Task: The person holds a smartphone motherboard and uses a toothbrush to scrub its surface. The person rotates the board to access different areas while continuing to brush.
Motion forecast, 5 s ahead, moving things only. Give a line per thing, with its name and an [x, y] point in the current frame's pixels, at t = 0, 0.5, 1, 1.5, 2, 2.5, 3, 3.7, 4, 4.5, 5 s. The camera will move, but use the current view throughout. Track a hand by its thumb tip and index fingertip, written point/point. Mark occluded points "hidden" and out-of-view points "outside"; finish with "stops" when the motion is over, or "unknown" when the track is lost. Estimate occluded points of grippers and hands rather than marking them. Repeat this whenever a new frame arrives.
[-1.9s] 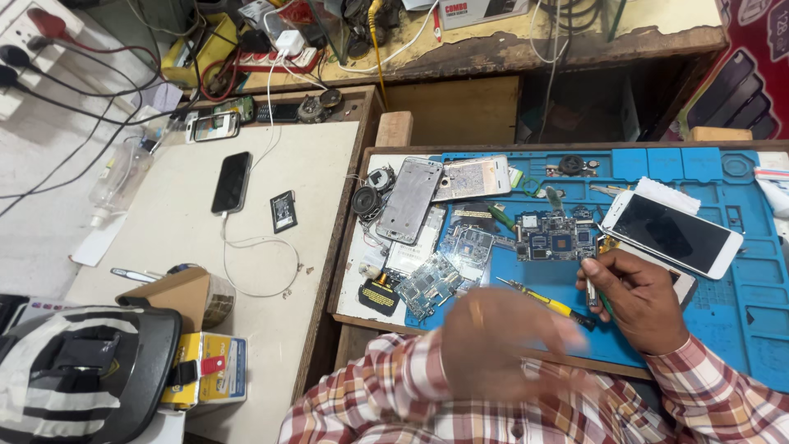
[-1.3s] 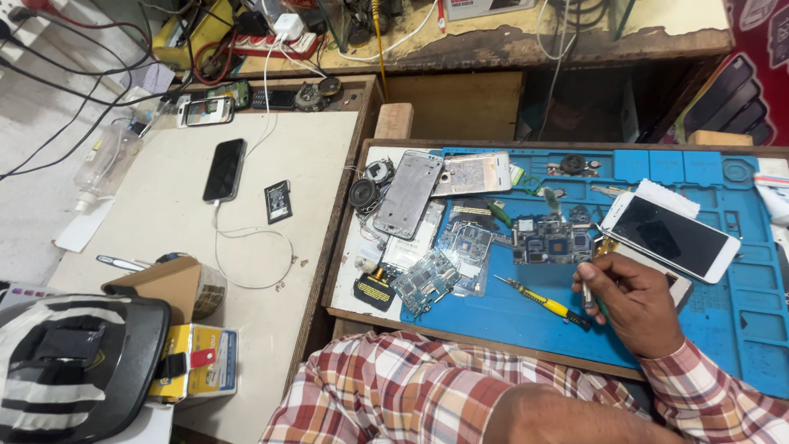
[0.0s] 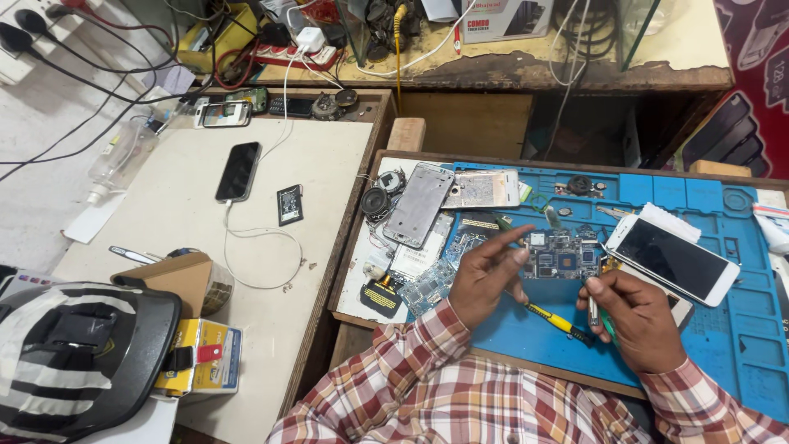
blue smartphone motherboard: [565, 258] [561, 264] [558, 264] [574, 292] [571, 291] [562, 287] [558, 288] [542, 254] [534, 244] [515, 256] [509, 252]
green and white toothbrush: [579, 270] [576, 281] [574, 271] [592, 258] [603, 249] [616, 255] [608, 258] [624, 249] [624, 259] [614, 267] [594, 279]
left hand: [522, 255]/[532, 228] [518, 264]/[526, 265] [517, 261]/[523, 265] [538, 289]/[544, 291] [536, 287]/[542, 289] [526, 272]/[532, 277] [524, 273]/[530, 274] [506, 247]/[512, 250] [496, 240]/[506, 243] [489, 233]/[499, 236] [494, 235]/[486, 220]
right hand: [595, 283]/[583, 296] [588, 287]/[579, 302] [588, 288]/[577, 300] [609, 276]/[592, 287] [595, 284]/[592, 274] [597, 287]/[597, 264] [591, 286]/[590, 270] [632, 275]/[630, 246] [638, 281]/[637, 252] [637, 290]/[626, 265] [618, 302]/[606, 274]

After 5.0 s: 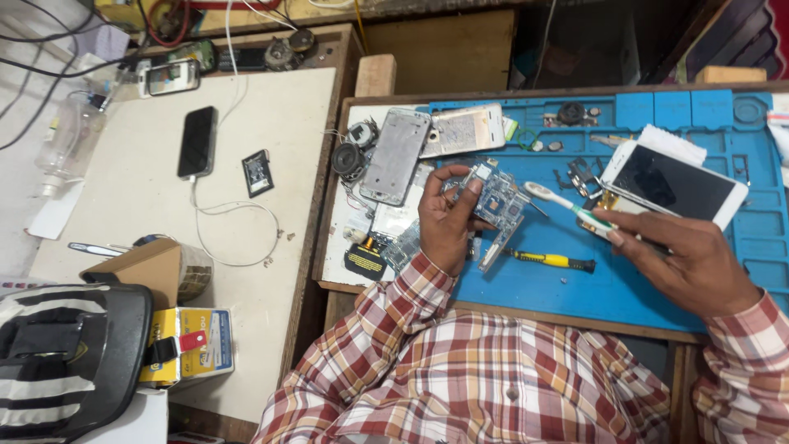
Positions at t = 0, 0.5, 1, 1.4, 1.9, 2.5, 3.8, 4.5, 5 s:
blue smartphone motherboard: [497, 201] [491, 199] [497, 205] [500, 208] [510, 222] [527, 251] [517, 210] [529, 212] [529, 218]
green and white toothbrush: [590, 221] [589, 225] [572, 225] [572, 226] [566, 225] [583, 236] [555, 205] [564, 193] [562, 197]
left hand: [479, 184]/[470, 169] [472, 182]/[466, 172] [480, 187]/[471, 174] [483, 191]/[474, 176] [496, 205]/[493, 189] [527, 241]/[519, 228] [492, 198]/[493, 178] [487, 198]/[495, 186] [489, 202]/[493, 196]
right hand: [616, 244]/[603, 214] [607, 250]/[600, 219] [594, 253]/[583, 222] [594, 250]/[583, 221] [590, 252]/[577, 223] [609, 259]/[596, 231] [544, 246]/[544, 230] [556, 235]/[559, 235] [554, 239]/[558, 236]

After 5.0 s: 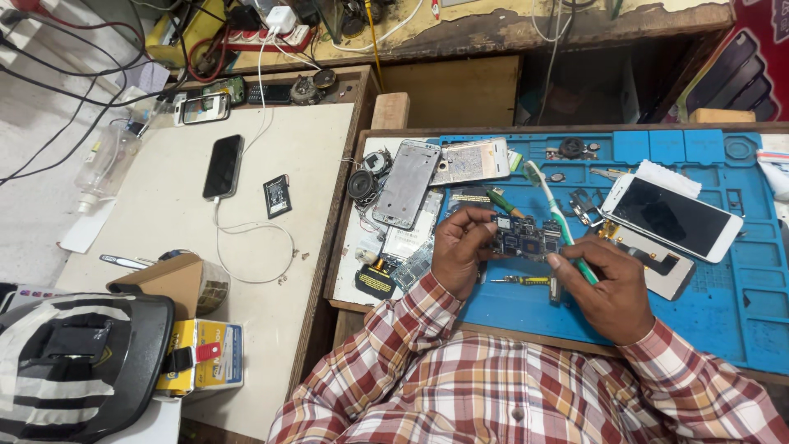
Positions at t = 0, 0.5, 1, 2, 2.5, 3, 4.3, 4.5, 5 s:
blue smartphone motherboard: [530, 242] [534, 241] [533, 242] [550, 244] [563, 262] stops
green and white toothbrush: [561, 223] [568, 220] [570, 221] [584, 203] [584, 210] [580, 211] [585, 213] stops
left hand: [492, 226]/[496, 221] [495, 228]/[501, 220] [495, 228]/[499, 222] [508, 237]/[513, 227] [524, 253]/[524, 241] stops
right hand: [555, 262]/[558, 260] [562, 258]/[564, 259] [562, 260]/[563, 259] [582, 242]/[573, 239] [594, 235]/[574, 242] [581, 241]/[570, 243] [594, 258]/[577, 246] [591, 254]/[578, 252] [587, 253]/[581, 257]

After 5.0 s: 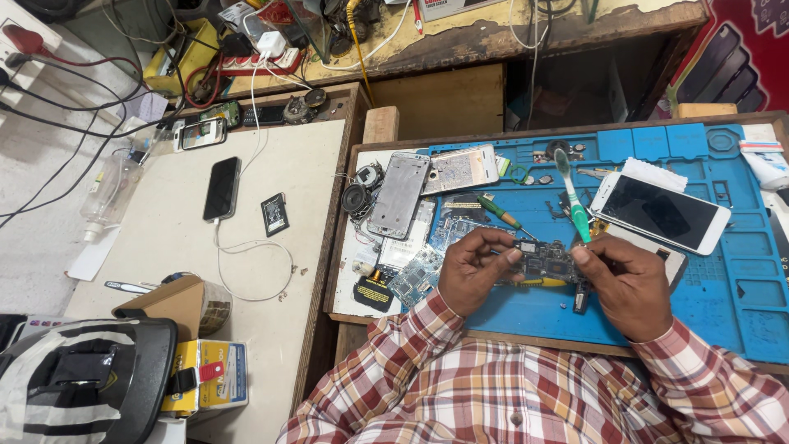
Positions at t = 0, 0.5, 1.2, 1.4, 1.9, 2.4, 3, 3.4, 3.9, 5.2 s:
blue smartphone motherboard: [550, 261] [548, 261] [542, 236] [544, 237] [548, 244] [550, 252] [549, 249] [546, 241] [547, 239] [536, 245]
green and white toothbrush: [578, 216] [574, 214] [565, 227] [565, 229] [565, 237] [565, 240] [565, 239] [565, 237] [565, 235] [554, 238]
left hand: [511, 256]/[513, 241] [510, 251]/[513, 237] [491, 232]/[501, 223] [500, 238]/[515, 237] [507, 250]/[515, 264] [511, 263]/[516, 275] [509, 255]/[511, 275] [506, 247]/[513, 262] [499, 238]/[506, 240] [502, 247]/[506, 265]
right hand: [577, 254]/[572, 258] [570, 256]/[562, 253] [567, 259]/[560, 263] [569, 257]/[560, 263] [574, 262]/[562, 260] [578, 270]/[572, 277] [576, 268]/[567, 272] [579, 259]/[571, 271] [577, 257]/[567, 268] [564, 267]/[562, 281]

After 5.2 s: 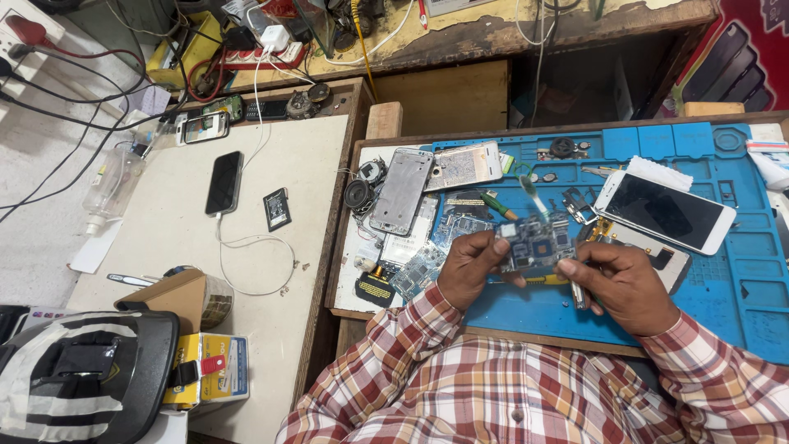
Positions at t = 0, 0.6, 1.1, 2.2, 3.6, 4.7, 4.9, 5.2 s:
blue smartphone motherboard: [539, 243] [540, 242] [502, 211] [501, 214] [493, 212] [513, 247] [516, 254] [525, 261]
green and white toothbrush: [557, 236] [558, 236] [573, 226] [551, 250] [562, 235] [585, 248] [588, 253] [558, 260]
left hand: [505, 245]/[508, 263] [532, 280]/[517, 210] [506, 240]/[476, 187] [505, 242]/[474, 194] [504, 242]/[467, 196] [500, 266]/[498, 210] [500, 272]/[502, 215] [509, 283]/[511, 223]
right hand: [567, 265]/[565, 280] [571, 261]/[564, 274] [588, 248]/[585, 210] [579, 279]/[568, 251] [584, 267]/[574, 241] [623, 275]/[614, 259] [627, 277]/[614, 263] [606, 290]/[593, 271]

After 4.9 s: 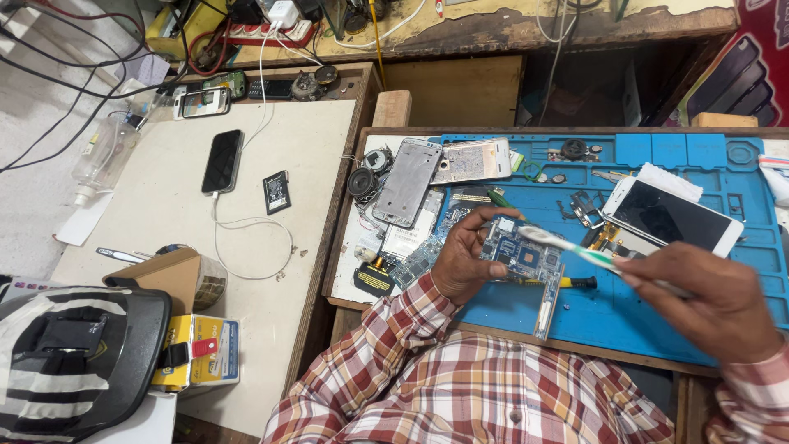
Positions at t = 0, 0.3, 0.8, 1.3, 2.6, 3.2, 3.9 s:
blue smartphone motherboard: [525, 254] [534, 262] [533, 260] [536, 257] [525, 244] [513, 234] [524, 241]
green and white toothbrush: [597, 258] [566, 262] [561, 272] [563, 264] [595, 243] [603, 250] [600, 251]
left hand: [508, 272]/[514, 214] [516, 283]/[522, 222] [520, 284]/[522, 222] [524, 281]/[524, 223] [507, 259]/[514, 204] [496, 243]/[503, 195] [510, 261]/[509, 199]
right hand: [635, 285]/[623, 269] [614, 296]/[601, 276] [600, 299]/[590, 284] [602, 294]/[594, 275] [626, 274]/[622, 252] [640, 280]/[637, 265] [632, 275]/[625, 258]

